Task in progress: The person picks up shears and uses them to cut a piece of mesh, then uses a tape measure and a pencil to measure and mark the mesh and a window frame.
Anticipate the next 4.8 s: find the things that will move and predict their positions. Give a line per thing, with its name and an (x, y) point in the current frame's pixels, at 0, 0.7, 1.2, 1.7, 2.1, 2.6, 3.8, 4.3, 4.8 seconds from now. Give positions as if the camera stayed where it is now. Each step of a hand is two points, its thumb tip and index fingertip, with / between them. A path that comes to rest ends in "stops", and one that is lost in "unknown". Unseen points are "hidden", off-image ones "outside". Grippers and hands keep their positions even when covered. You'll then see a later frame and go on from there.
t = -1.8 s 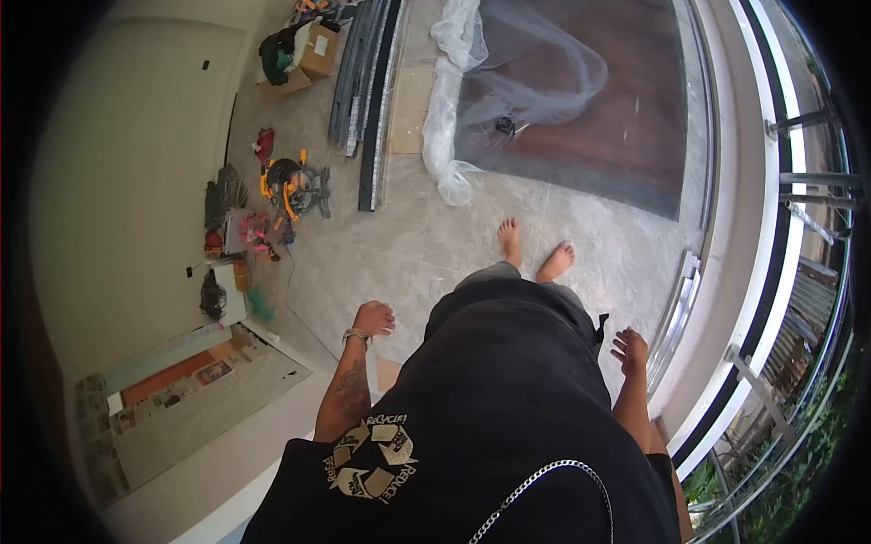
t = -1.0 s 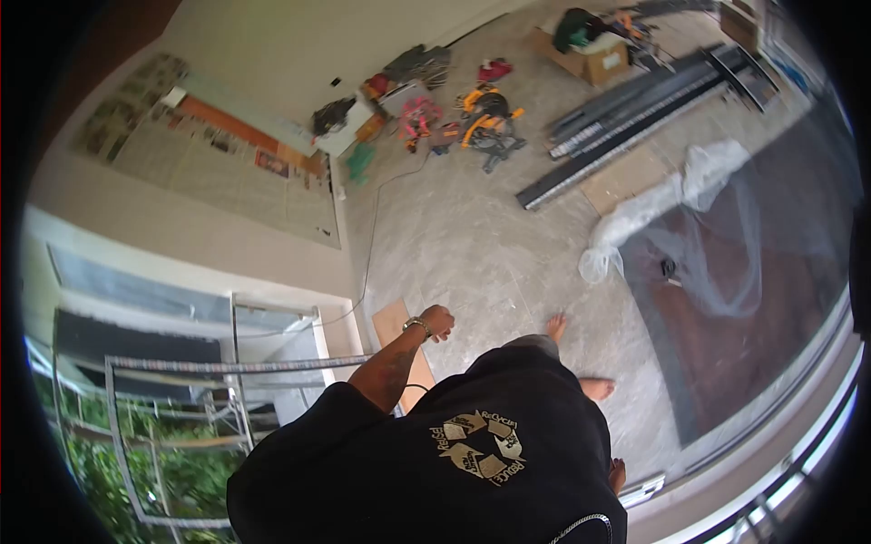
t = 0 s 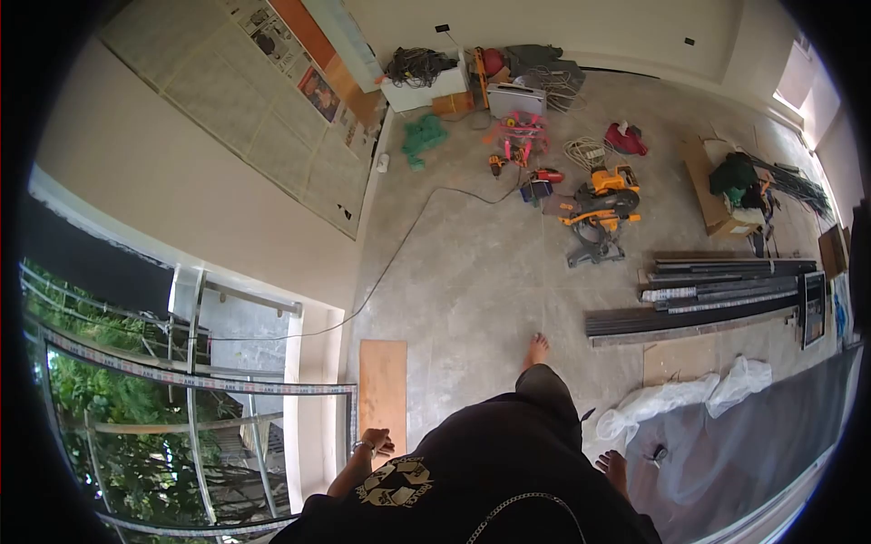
metal shears with yellow-black handles: hidden hidden hidden hidden hidden (515, 115) (497, 254) (595, 446) (623, 535)
left hand: (387, 430)/(391, 440) (364, 281)/(369, 291) (414, 123)/(413, 127) (497, 116)/(495, 117) (518, 136)/(515, 135) (512, 122)/(506, 121) (491, 224)/(508, 253) (611, 408)/(617, 450) (621, 519)/(635, 526)
right hand: (610, 450)/(605, 450) (571, 258)/(568, 264) (527, 208)/(526, 215) (496, 161)/(497, 172) (526, 188)/(526, 195) (467, 153)/(467, 161) (485, 205)/(488, 231) (421, 288)/(422, 284) (418, 484)/(420, 477)

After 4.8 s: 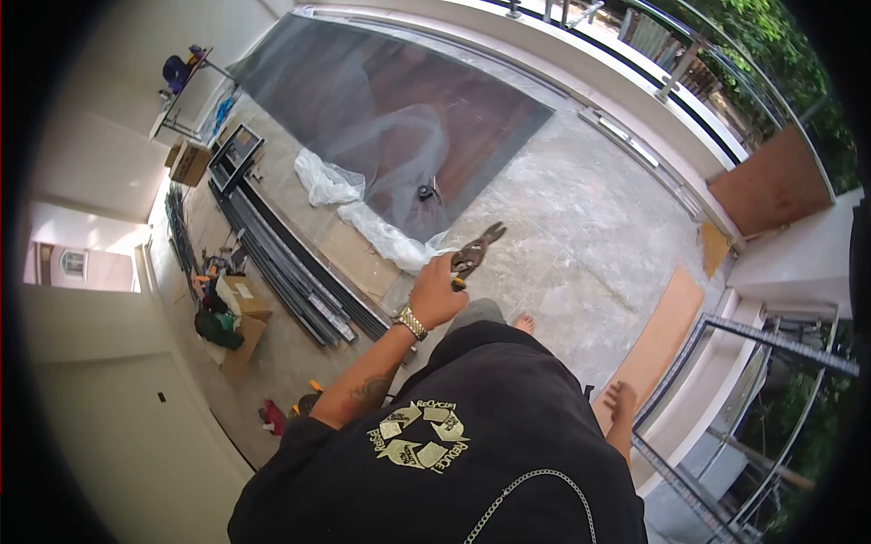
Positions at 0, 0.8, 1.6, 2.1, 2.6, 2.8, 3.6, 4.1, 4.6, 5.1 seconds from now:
metal shears with yellow-black handles: (470, 257) (435, 189) (522, 151) (520, 83) (560, 41) (552, 51) (573, 110) (567, 100) stops
left hand: (459, 288)/(452, 258) (448, 189)/(440, 197) (538, 145)/(540, 153) (530, 71)/(535, 78) (554, 29)/(558, 33) (550, 42)/(552, 45) (574, 101)/(575, 105) (570, 91)/(570, 93) stops
right hand: (622, 383)/(617, 381) (644, 194)/(641, 201) (503, 12)/(507, 17) (480, 13)/(481, 13) (441, 45)/(438, 48) (478, 41)/(473, 43) (534, 104)/(535, 103) (542, 111)/(546, 111) stops

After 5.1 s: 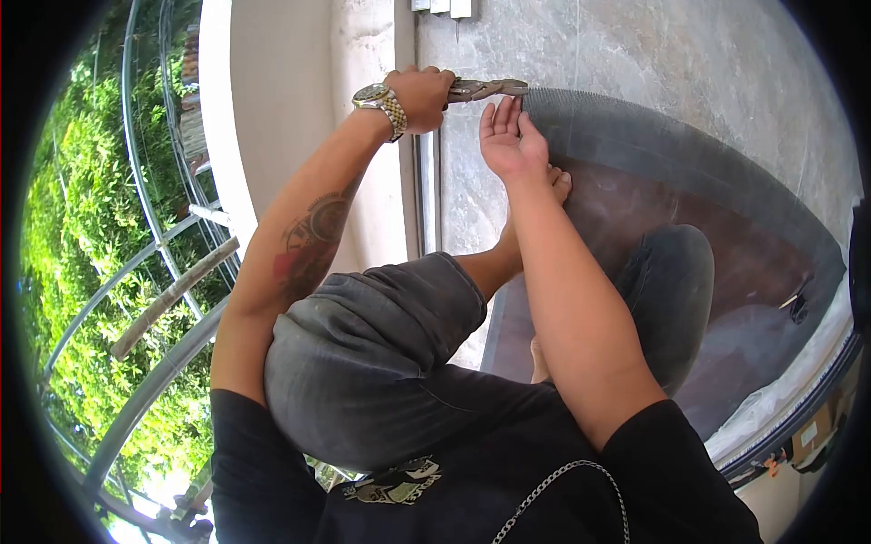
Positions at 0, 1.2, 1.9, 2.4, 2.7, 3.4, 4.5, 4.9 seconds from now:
metal shears with yellow-black handles: (470, 90) (481, 90) (482, 89) (483, 88) (486, 86) (489, 88) (473, 80) (478, 83)
left hand: (429, 103)/(439, 90) (440, 106)/(448, 90) (443, 107)/(451, 87) (442, 107)/(451, 88) (452, 108)/(458, 86) (450, 108)/(455, 87) (436, 94)/(439, 75) (440, 95)/(443, 75)

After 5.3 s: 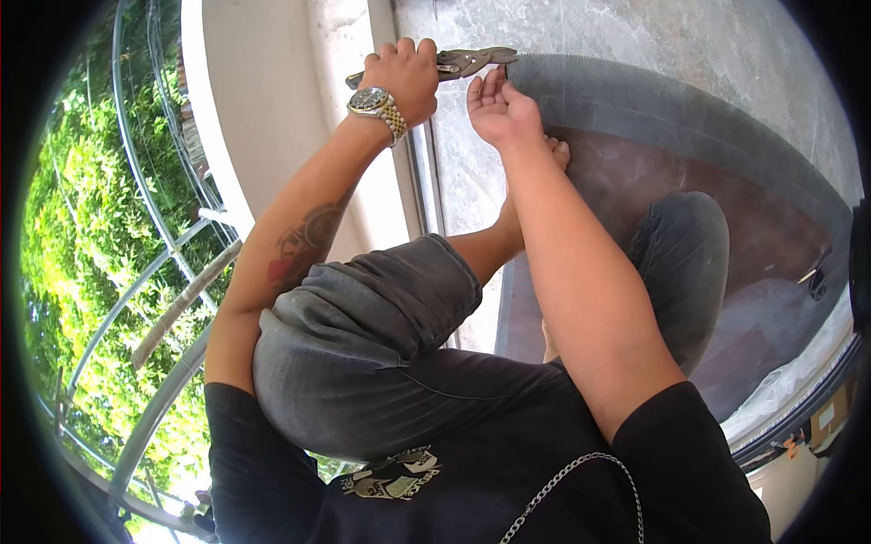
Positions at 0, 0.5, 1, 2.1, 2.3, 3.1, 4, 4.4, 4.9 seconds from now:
metal shears with yellow-black handles: (456, 63) (457, 62) (454, 31) (487, 85) (483, 81) (503, 11) (833, 234) (825, 280) hidden
left hand: (418, 80)/(418, 62) (419, 71)/(421, 63) (443, 94)/(445, 88) (574, 153)/(563, 142) (568, 167)/(562, 137) (534, 43)/(515, 13) unknown
right hand: (508, 84)/(500, 73) (508, 85)/(500, 73) (640, 137)/(634, 123) (726, 280)/(747, 282) (728, 282)/(749, 285) (737, 281)/(745, 281) (783, 338)/(777, 354) stops

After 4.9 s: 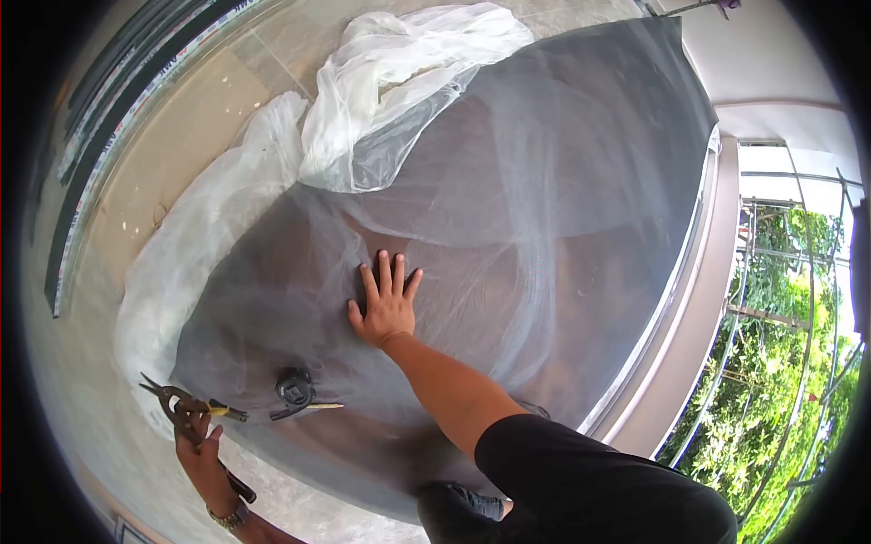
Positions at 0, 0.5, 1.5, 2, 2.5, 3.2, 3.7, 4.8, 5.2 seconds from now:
metal shears with yellow-black handles: (191, 413) (519, 109) (622, 125) stops
black tape measure with yellow blade: (294, 388) (294, 388) (294, 388) (294, 388) (294, 388) (297, 388) (441, 495) (606, 523) (621, 526)
light wooden pencil: (325, 405) (325, 405) (325, 405) (325, 405) (336, 417) hidden hidden (581, 520) outside
left hand: (212, 433)/(190, 402) (527, 185)/(515, 165) (289, 409)/(279, 394) (335, 433)/(329, 429) (341, 425)/(335, 417) (315, 385)/(279, 391) (461, 497)/(422, 492) (598, 525)/(587, 526) outside
right hand: (354, 302)/(368, 264) (355, 302)/(368, 266) (356, 301)/(368, 264) (354, 301)/(366, 265) (353, 303)/(364, 268) (350, 304)/(361, 269) (357, 301)/(370, 265) (613, 533)/(595, 536) (616, 514)/(603, 518)

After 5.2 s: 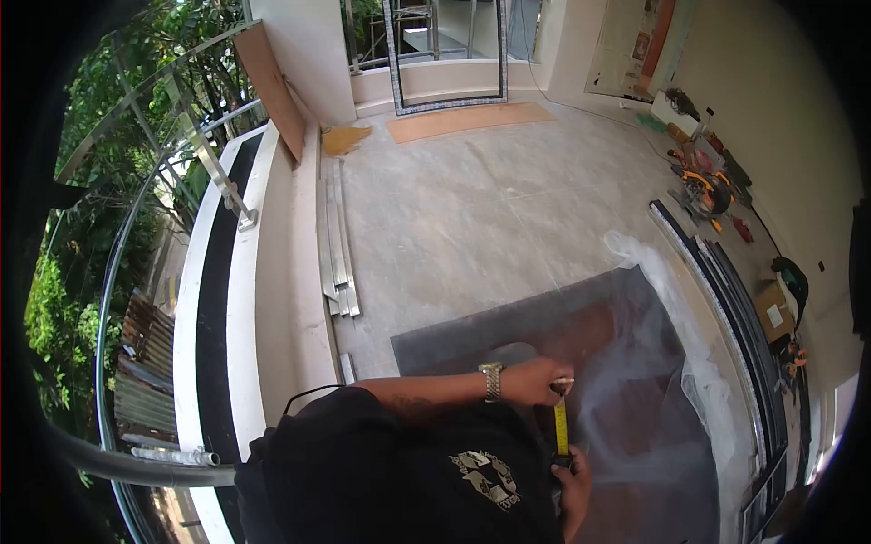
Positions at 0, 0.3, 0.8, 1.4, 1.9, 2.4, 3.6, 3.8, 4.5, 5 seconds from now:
black tape measure with yellow blade: (562, 462) (551, 475) (579, 444) (702, 257) (515, 129) (589, 5) outside outside outside outside
light wooden pencil: (562, 381) (553, 376) (482, 284) hidden hidden hidden hidden hidden hidden hidden
left hand: (557, 403)/(561, 391) (548, 398)/(551, 384) (482, 291)/(491, 291) (755, 235)/(717, 197) (530, 17)/(544, 29) outside outside outside (494, 14)/(494, 16) outside
right hand: (555, 468)/(562, 450) (547, 466)/(545, 461) (604, 422)/(590, 424) (724, 240)/(700, 252) (827, 310)/(816, 342) (609, 18)/(609, 23) outside outside outside outside

